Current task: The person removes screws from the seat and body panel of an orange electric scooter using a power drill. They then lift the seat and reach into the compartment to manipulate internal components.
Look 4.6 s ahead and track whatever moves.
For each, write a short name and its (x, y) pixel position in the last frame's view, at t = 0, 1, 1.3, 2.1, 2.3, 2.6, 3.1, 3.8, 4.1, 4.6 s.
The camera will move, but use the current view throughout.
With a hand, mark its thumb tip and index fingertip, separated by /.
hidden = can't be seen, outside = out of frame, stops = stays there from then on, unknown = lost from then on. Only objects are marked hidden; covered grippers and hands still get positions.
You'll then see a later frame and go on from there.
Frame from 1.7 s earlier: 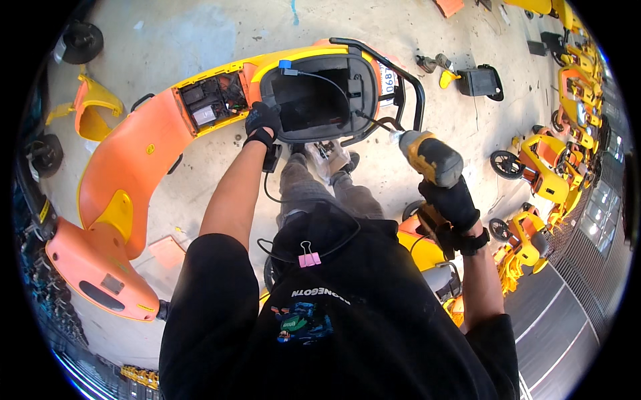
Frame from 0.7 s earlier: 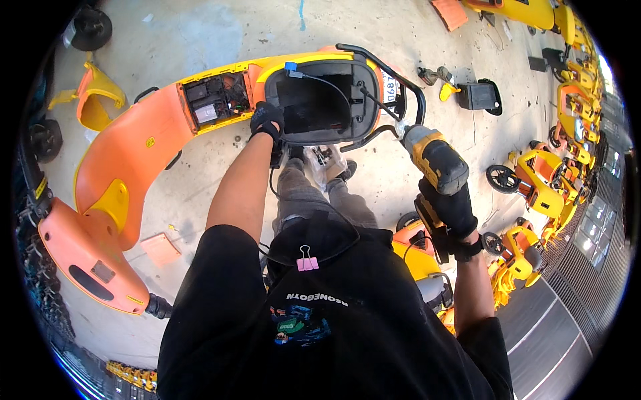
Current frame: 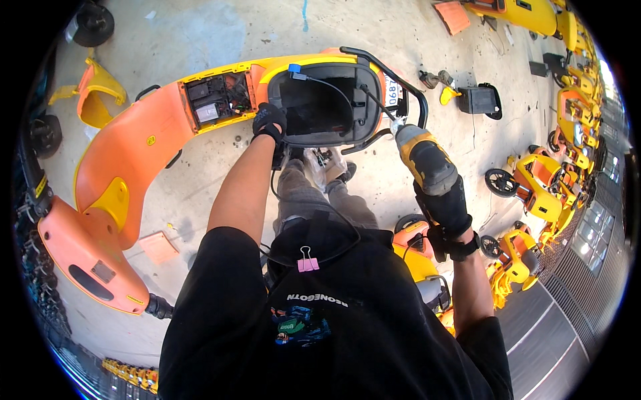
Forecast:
yellow and black power drill: (428, 162) (443, 145) (436, 151) (439, 147) (448, 141) (425, 165) (446, 153) (433, 163) (428, 173) (426, 201)
left hand: (283, 109)/(268, 110) (285, 110)/(268, 111) (286, 112)/(269, 113) (287, 114)/(268, 115) (286, 114)/(268, 115) (285, 114)/(267, 116) (286, 114)/(268, 113) (270, 117)/(268, 113) (272, 120)/(268, 117) (285, 115)/(252, 109)
right hand: (417, 182)/(420, 168) (426, 170)/(427, 159) (420, 172)/(425, 160) (428, 167)/(430, 151) (434, 167)/(435, 150) (416, 180)/(416, 163) (422, 177)/(426, 167) (411, 183)/(414, 173) (410, 193)/(413, 177) (412, 217)/(411, 199)

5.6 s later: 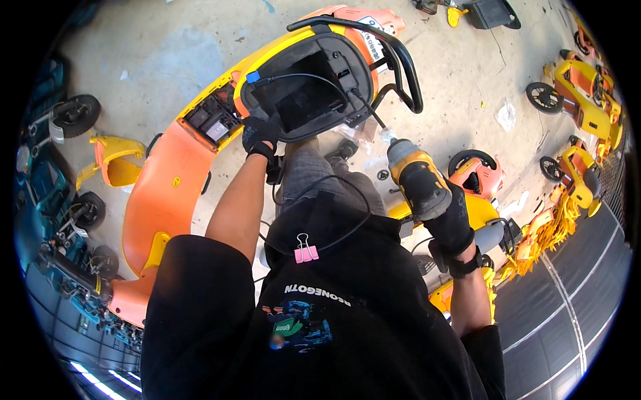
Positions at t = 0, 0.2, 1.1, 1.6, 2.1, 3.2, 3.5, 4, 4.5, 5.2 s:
yellow and black power drill: (420, 180) (415, 176) (425, 168) (426, 173) (424, 176) (433, 174) (439, 172) (434, 176) (444, 170) (451, 159)
left hand: (278, 114)/(256, 121) (279, 114)/(249, 118) (280, 114)/(249, 118) (276, 115)/(263, 113) (302, 47)/(305, 41) (235, 127)/(227, 125) (284, 114)/(249, 114) (279, 112)/(240, 107) (279, 114)/(243, 111) (280, 115)/(244, 114)
right hand: (413, 197)/(415, 177) (416, 190)/(417, 171) (416, 186)/(412, 170) (415, 192)/(412, 170) (414, 194)/(415, 177) (420, 197)/(422, 181) (424, 201)/(425, 181) (421, 200)/(418, 179) (432, 198)/(427, 182) (435, 186)/(440, 167)

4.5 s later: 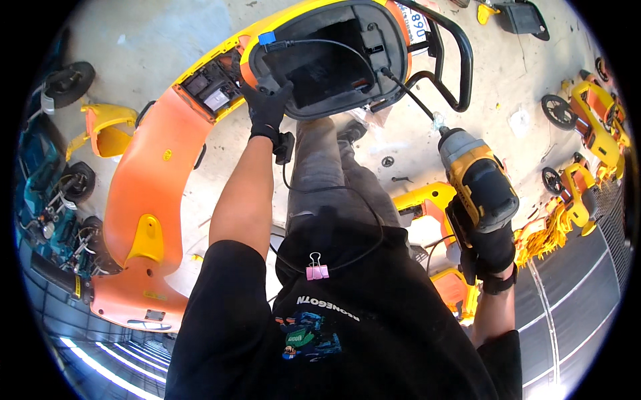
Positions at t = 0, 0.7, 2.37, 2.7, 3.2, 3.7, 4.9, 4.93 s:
yellow and black power drill: (478, 180) (491, 171) (474, 177) (470, 176) (485, 183) (498, 163) (502, 151) (500, 150)
right hand: (460, 207)/(458, 190) (470, 198)/(478, 177) (459, 205)/(457, 184) (455, 199)/(455, 177) (468, 212)/(468, 192) (470, 201)/(473, 184) (487, 180)/(486, 156) (486, 178)/(485, 153)

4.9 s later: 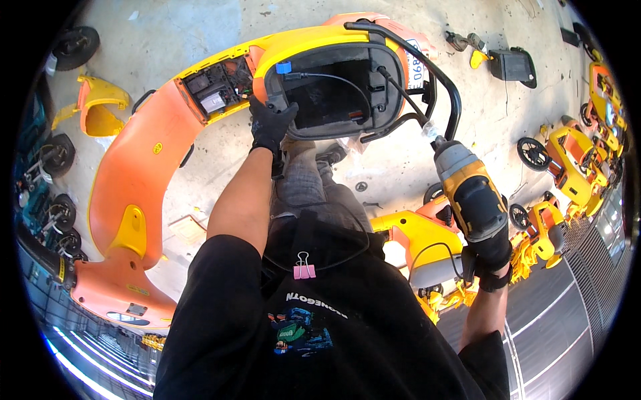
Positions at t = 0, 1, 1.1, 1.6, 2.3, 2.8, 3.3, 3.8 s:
yellow and black power drill: (471, 191) (479, 181) (469, 181) (463, 180) (460, 177) (466, 174) (472, 172) (453, 212)
right hand: (457, 213)/(458, 192) (467, 201)/(467, 179) (462, 204)/(462, 178) (454, 203)/(458, 178) (451, 197)/(457, 172) (455, 196)/(459, 172) (456, 199)/(459, 175) (438, 230)/(439, 212)

